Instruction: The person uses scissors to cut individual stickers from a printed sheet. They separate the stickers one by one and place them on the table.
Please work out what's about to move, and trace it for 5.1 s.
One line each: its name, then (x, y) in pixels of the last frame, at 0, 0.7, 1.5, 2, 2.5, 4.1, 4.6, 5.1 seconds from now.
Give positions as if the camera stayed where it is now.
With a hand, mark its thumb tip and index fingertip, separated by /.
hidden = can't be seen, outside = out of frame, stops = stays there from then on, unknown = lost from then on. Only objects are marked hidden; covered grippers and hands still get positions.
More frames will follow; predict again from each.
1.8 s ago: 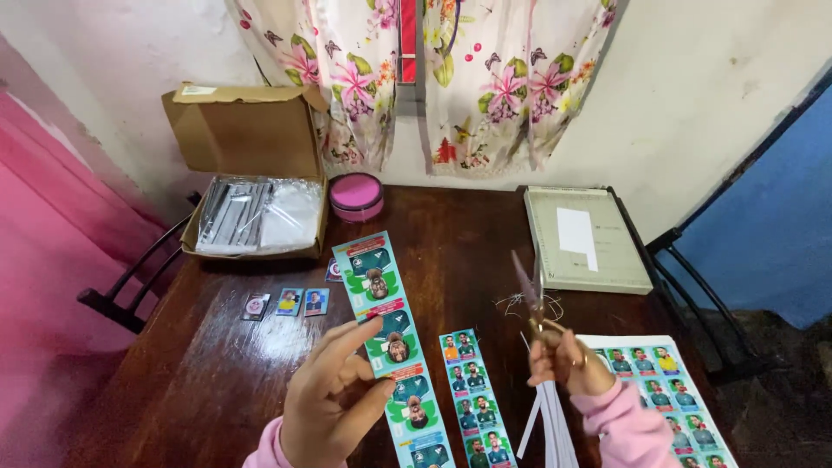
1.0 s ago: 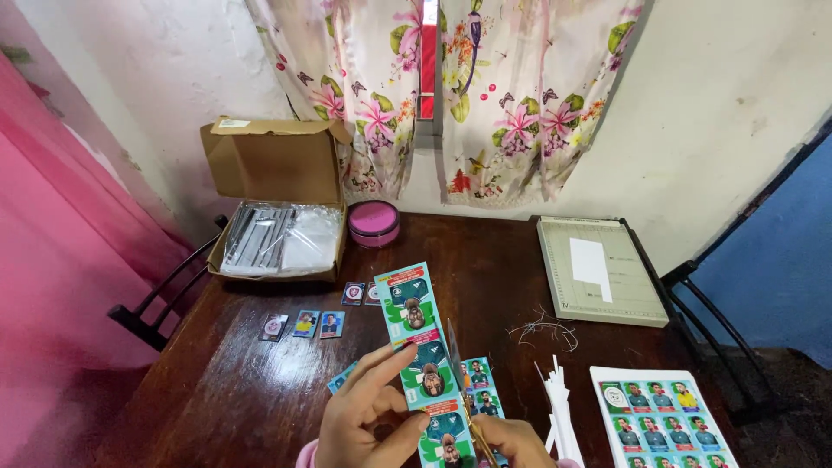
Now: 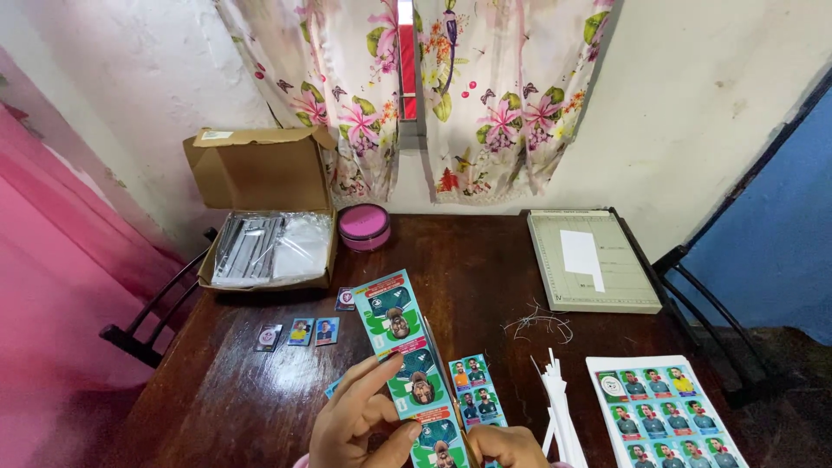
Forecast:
gold-handled scissors: (456, 409) (456, 408) (463, 410) (465, 405) (472, 394) (464, 404) (561, 300) (526, 323)
single-row strip of player stickers: (412, 373) (412, 372) (425, 376) (427, 372) (433, 374) (198, 447) (208, 460) outside
left hand: (409, 427)/(391, 359) (410, 428)/(390, 362) (424, 435)/(407, 373) (425, 435)/(410, 373) (432, 440)/(419, 377) outside/(207, 452) unknown
right hand: (470, 460)/(490, 466) (468, 456)/(491, 465) (467, 454)/(493, 464) (472, 442)/(496, 454) (473, 450)/(498, 446) (470, 438)/(478, 427) (545, 324)/(571, 323) (519, 366)/(547, 341)

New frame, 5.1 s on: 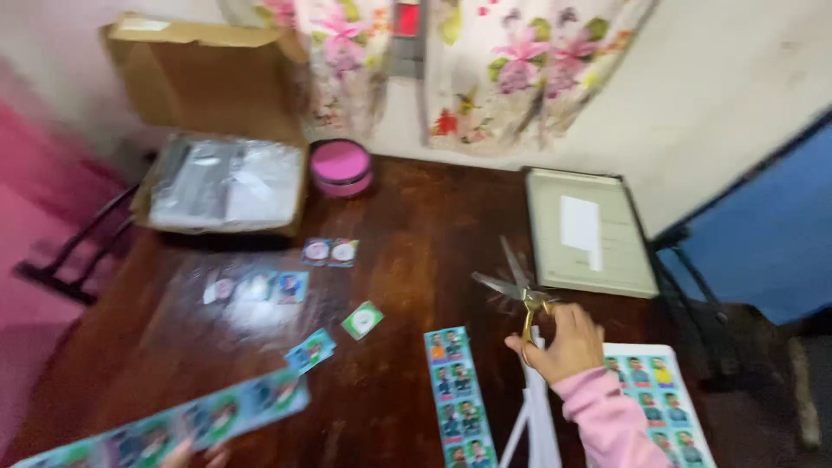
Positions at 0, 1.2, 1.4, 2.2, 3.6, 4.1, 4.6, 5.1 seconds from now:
gold-handled scissors: (528, 298) (346, 380) stops
single-row strip of player stickers: (169, 429) (250, 372) (258, 368) (263, 374) stops
left hand: (206, 438)/(199, 412) (283, 355)/(287, 339) (292, 354)/(297, 341) (299, 358)/(303, 345) stops
right hand: (514, 344)/(548, 319) (358, 429)/(363, 429) (349, 412)/(356, 418) (353, 410)/(355, 421) (351, 415)/(359, 426) stops

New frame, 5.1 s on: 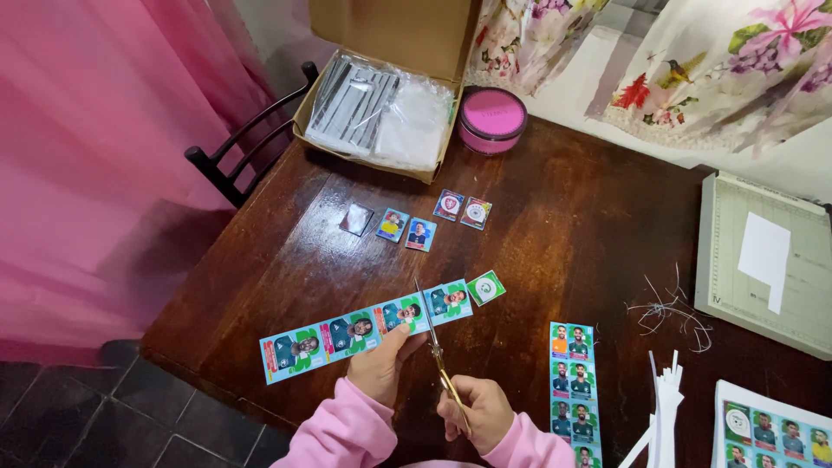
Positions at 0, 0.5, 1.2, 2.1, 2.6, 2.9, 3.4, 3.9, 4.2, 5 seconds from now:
gold-handled scissors: (437, 354) (424, 351) (431, 369) (447, 371) (447, 369) (446, 370) (449, 371) (479, 379) (498, 384) (518, 299)
single-row strip of player stickers: (365, 331) (352, 330) (326, 346) (332, 355) (332, 355) (333, 356) (337, 357) (377, 348) (402, 349) (388, 348)
left hand: (401, 327)/(406, 316) (395, 326)/(401, 322) (383, 333)/(388, 321) (403, 338)/(410, 321) (404, 338)/(412, 321) (404, 339)/(412, 324) (409, 341)/(418, 322) (446, 344)/(454, 322) (472, 352)/(477, 328) (408, 361)/(419, 343)
right hand: (440, 403)/(445, 412) (422, 384)/(429, 398) (436, 411)/(440, 421) (463, 436)/(458, 431) (461, 437)/(459, 431) (459, 437)/(460, 433) (454, 438)/(464, 434) (471, 443)/(485, 445) (486, 445)/(500, 449) (493, 353)/(495, 352)

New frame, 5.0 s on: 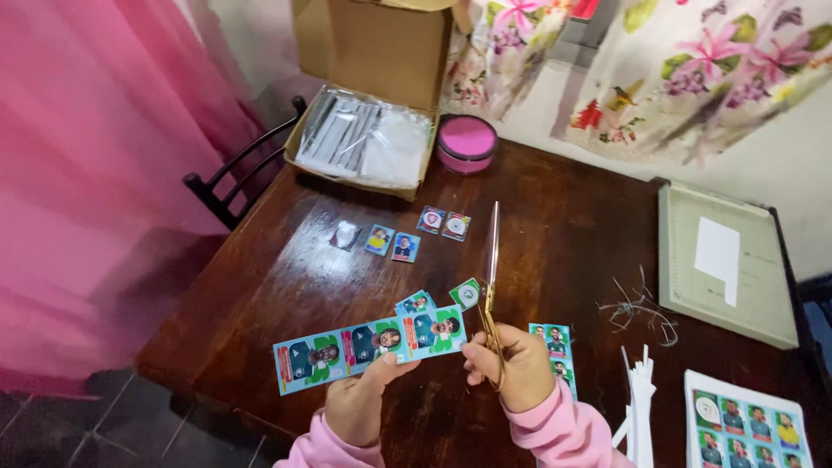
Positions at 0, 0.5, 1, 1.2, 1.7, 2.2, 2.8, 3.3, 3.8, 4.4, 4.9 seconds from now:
gold-handled scissors: (490, 299) (450, 379) (423, 364) (425, 363) (427, 364) (427, 364) (425, 363) (427, 363) (416, 354) (442, 356) (443, 366)
single-row strip of player stickers: (370, 347) (359, 329) (371, 331) (375, 330) (379, 330) (377, 332) (375, 331) (375, 331) (363, 331) (338, 340) (365, 344)
left hand: (390, 357)/(400, 342) (375, 333)/(382, 317) (387, 338)/(392, 325) (392, 338)/(397, 328) (396, 339)/(402, 330) (395, 339)/(399, 330) (393, 338)/(399, 329) (394, 338)/(401, 329) (393, 329)/(400, 333) (372, 335)/(374, 328) (413, 343)/(417, 335)
right hand: (470, 350)/(472, 350) (454, 432)/(455, 422) (442, 416)/(433, 420) (443, 416)/(434, 421) (443, 418)/(435, 421) (440, 422)/(438, 424) (437, 422)/(441, 427) (434, 421)/(443, 426) (418, 390)/(425, 403) (437, 393)/(443, 406) (458, 435)/(449, 424)

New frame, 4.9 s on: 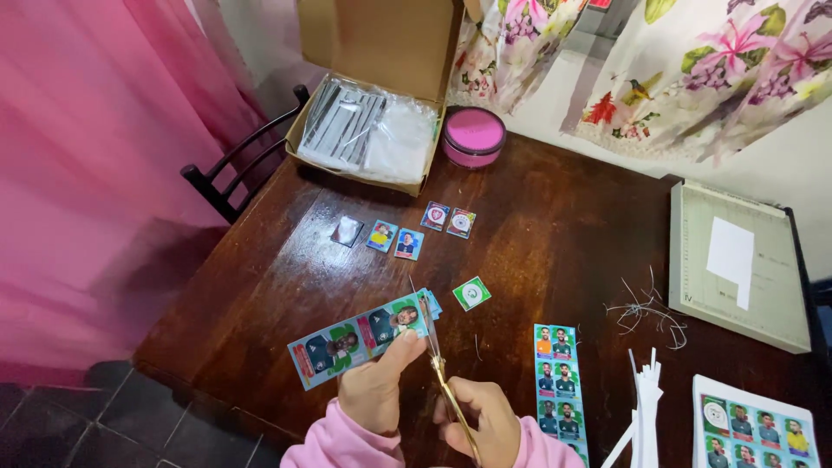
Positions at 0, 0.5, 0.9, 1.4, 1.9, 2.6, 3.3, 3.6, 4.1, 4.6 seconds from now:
gold-handled scissors: (438, 364) (442, 366) (443, 368) (443, 368) (446, 370) (453, 372) (516, 367) (511, 322) (461, 374) (429, 356)
single-row strip of player stickers: (359, 341) (361, 342) (364, 343) (365, 342) (367, 340) (379, 338) (425, 344) (426, 350) (381, 305) (407, 311)
left hand: (408, 341)/(413, 332) (412, 343)/(415, 333) (413, 342)/(417, 328) (415, 343)/(418, 330) (416, 340)/(424, 326) (429, 342)/(436, 323) (473, 361)/(481, 340) (459, 377)/(464, 356) (365, 324)/(371, 309) (390, 326)/(395, 312)
right hand: (451, 435)/(443, 422) (458, 437)/(450, 429) (456, 436)/(450, 429) (455, 436)/(453, 429) (455, 439)/(458, 434) (449, 439)/(462, 436) (486, 416)/(493, 418) (482, 365)/(484, 369) (471, 421)/(467, 410) (452, 410)/(437, 412)

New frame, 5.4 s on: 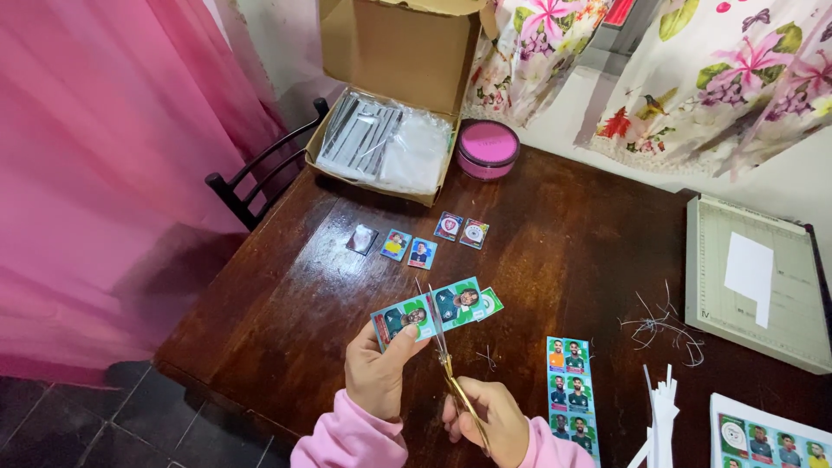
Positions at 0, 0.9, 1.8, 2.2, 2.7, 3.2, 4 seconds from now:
gold-handled scissors: (446, 361) (444, 360) (432, 357) (429, 362) (464, 366) (480, 377) (479, 378)
single-row strip of player stickers: (428, 315) (426, 315) (400, 325) (395, 331) (422, 321) (440, 329) (438, 328)
left hand: (410, 328)/(415, 319) (409, 328)/(416, 317) (404, 329)/(408, 323) (399, 335)/(402, 328) (428, 327)/(436, 315) (446, 336)/(453, 321) (446, 336)/(451, 322)
right hand: (465, 418)/(451, 419) (457, 421)/(456, 426) (434, 392)/(440, 407) (428, 392)/(433, 406) (470, 431)/(468, 424) (489, 447)/(483, 440) (490, 454)/(485, 445)

